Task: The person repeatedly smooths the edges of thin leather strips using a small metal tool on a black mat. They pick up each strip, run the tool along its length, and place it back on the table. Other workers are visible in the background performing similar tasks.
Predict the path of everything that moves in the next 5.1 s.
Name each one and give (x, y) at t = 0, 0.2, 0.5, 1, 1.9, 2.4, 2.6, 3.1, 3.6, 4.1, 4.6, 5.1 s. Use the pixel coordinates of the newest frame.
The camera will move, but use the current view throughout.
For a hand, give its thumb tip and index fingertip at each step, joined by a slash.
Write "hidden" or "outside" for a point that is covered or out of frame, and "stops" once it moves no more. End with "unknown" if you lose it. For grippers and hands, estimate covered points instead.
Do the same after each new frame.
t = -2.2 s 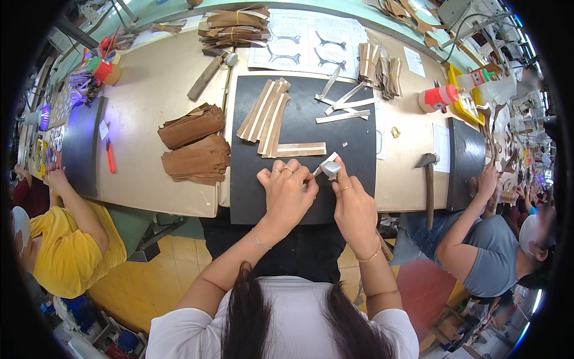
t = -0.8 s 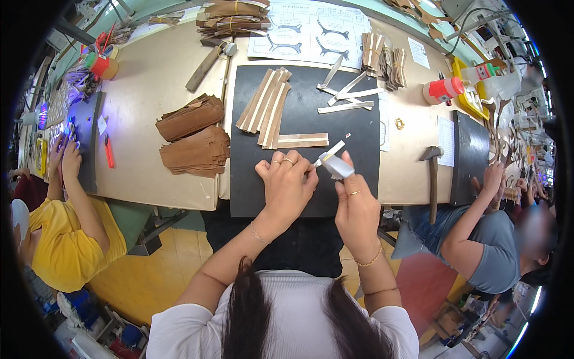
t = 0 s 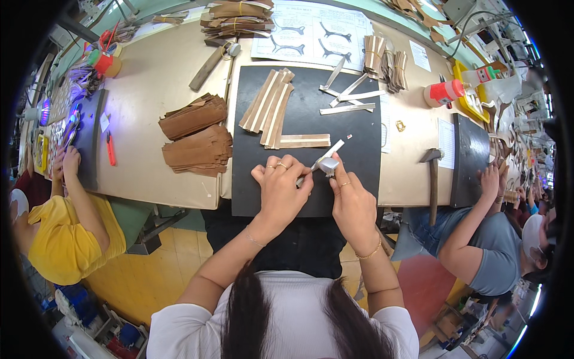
small metal hammer with wooden handle: (329, 167) (339, 169) (341, 167) (328, 166) (322, 166) (323, 165) (318, 168) (325, 171) (315, 170) (317, 172) (321, 177) (324, 169)
narrow folded leather strip: (322, 159) (320, 163) (321, 160) (323, 156) (333, 150) (332, 151) (330, 154) (327, 156) (327, 156) (328, 156) (322, 159) (327, 155)
left hand: (308, 176)/(305, 173) (309, 175)/(305, 176) (311, 173)/(308, 171) (307, 176)/(304, 175) (304, 174)/(302, 170) (306, 173)/(302, 173) (305, 176)/(302, 173) (302, 178)/(298, 175) (298, 180)/(295, 176) (298, 178)/(294, 176) (295, 181)/(293, 178) (290, 184)/(286, 176)
right hand: (331, 183)/(335, 154) (334, 182)/(343, 151) (333, 182)/(340, 151) (331, 183)/(335, 152) (326, 182)/(329, 152) (329, 182)/(330, 151) (322, 185)/(323, 154) (323, 185)/(325, 153) (321, 187)/(320, 158) (321, 187)/(322, 157) (316, 190)/(323, 158) (327, 185)/(327, 155)

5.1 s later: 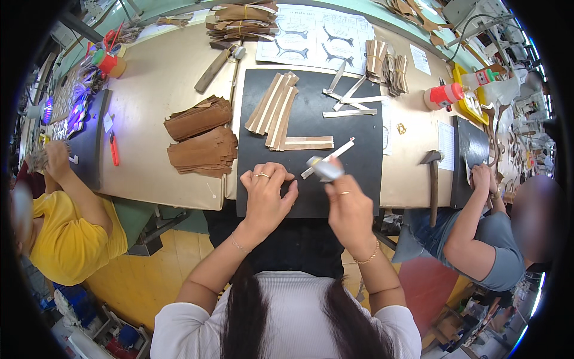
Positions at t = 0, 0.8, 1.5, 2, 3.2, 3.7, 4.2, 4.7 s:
small metal hammer with wooden handle: (327, 171) (377, 168) (402, 212) stops
narrow folded leather strip: (331, 157) (334, 154) (350, 176) (342, 152) (335, 169) (331, 170) (339, 176) (345, 164)
left hand: (293, 185)/(290, 177) (312, 179)/(304, 176) (327, 209)/(322, 215) (321, 196)/(312, 198) (309, 200)/(304, 194) (299, 188)/(301, 180) (304, 191)/(307, 198) (305, 208)/(299, 208)
right hand: (330, 187)/(331, 156) (373, 169)/(381, 149) (365, 147)/(349, 155) (318, 184)/(317, 179) (426, 150)/(411, 141) (342, 170)/(325, 168) (346, 163)/(336, 161) (364, 138)/(356, 138)

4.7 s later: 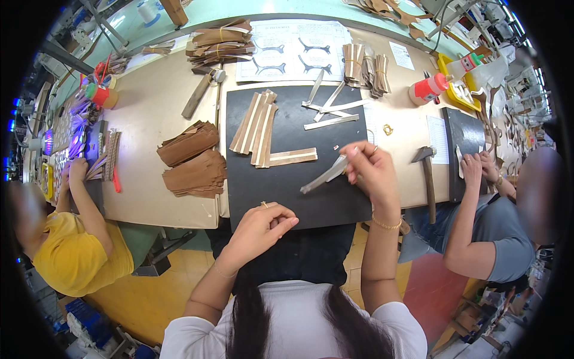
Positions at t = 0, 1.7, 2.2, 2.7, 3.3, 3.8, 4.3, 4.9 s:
small metal hammer with wooden handle: (401, 226) (401, 226) (364, 177) (349, 189) (336, 180) (331, 175) (328, 178) (344, 167)
tan leather strip with cream tape: (292, 157) (308, 158) (295, 194) (302, 190) (318, 179) (318, 179) (312, 182) (323, 171)
left hand: (296, 220)/(291, 220) (310, 162)/(305, 153) (289, 175)/(290, 149) (302, 196)/(298, 181) (313, 186)/(316, 178) (310, 190)/(315, 178) (305, 190)/(308, 182) (314, 181)/(318, 173)

